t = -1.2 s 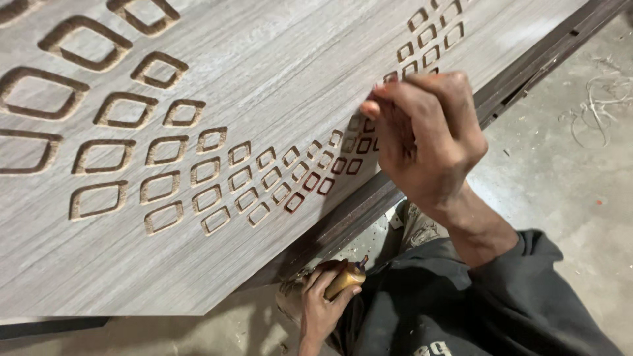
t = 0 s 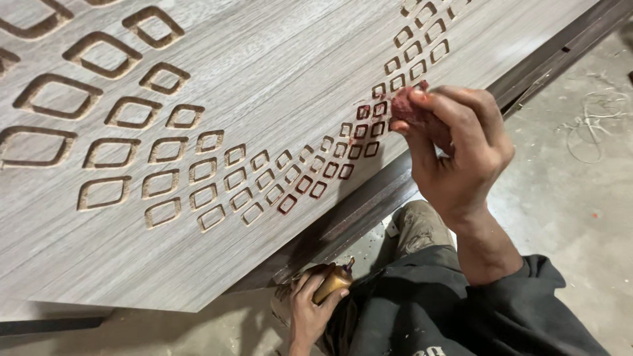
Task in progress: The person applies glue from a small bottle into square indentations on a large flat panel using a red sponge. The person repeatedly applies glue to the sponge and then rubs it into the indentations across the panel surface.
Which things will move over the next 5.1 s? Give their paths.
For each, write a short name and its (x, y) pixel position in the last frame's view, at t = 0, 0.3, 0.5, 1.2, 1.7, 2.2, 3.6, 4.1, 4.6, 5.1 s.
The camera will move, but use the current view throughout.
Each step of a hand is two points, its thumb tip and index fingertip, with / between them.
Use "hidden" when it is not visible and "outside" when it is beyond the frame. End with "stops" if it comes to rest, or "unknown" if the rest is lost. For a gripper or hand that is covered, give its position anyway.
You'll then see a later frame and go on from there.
small yellow glue bottle: (333, 284) (333, 285) (340, 290) (359, 335) outside outside outside outside outside outside
small red sponge: (408, 105) (362, 141) (345, 148) (319, 129) (362, 300) (628, 230) outside outside (545, 240) (535, 266)
left hand: (345, 290)/(329, 269) (346, 289)/(330, 267) (353, 295)/(336, 273) (381, 344)/(350, 317) outside outside outside outside outside outside
right hand: (392, 109)/(411, 96) (359, 141)/(369, 127) (340, 163)/(344, 150) (325, 124)/(308, 110) (366, 305)/(355, 301) (596, 234)/(594, 230) outside outside/(624, 259) (547, 248)/(525, 234) (529, 283)/(509, 270)

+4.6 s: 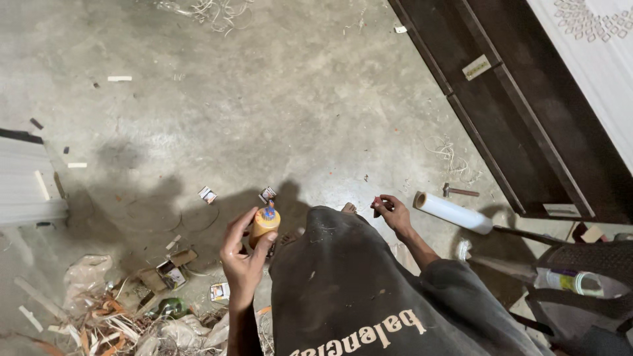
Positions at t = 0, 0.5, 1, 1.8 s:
small yellow glue bottle: (264, 224) (241, 218) (175, 221) (173, 226)
small red sponge: (378, 205) (366, 184) (318, 178) (231, 167)
left hand: (273, 233)/(254, 209) (256, 227)/(231, 207) (193, 222)/(162, 213) (191, 224)/(155, 214)
right hand: (375, 201)/(379, 195) (356, 176)/(358, 171) (231, 156)/(232, 152) (228, 160)/(225, 154)

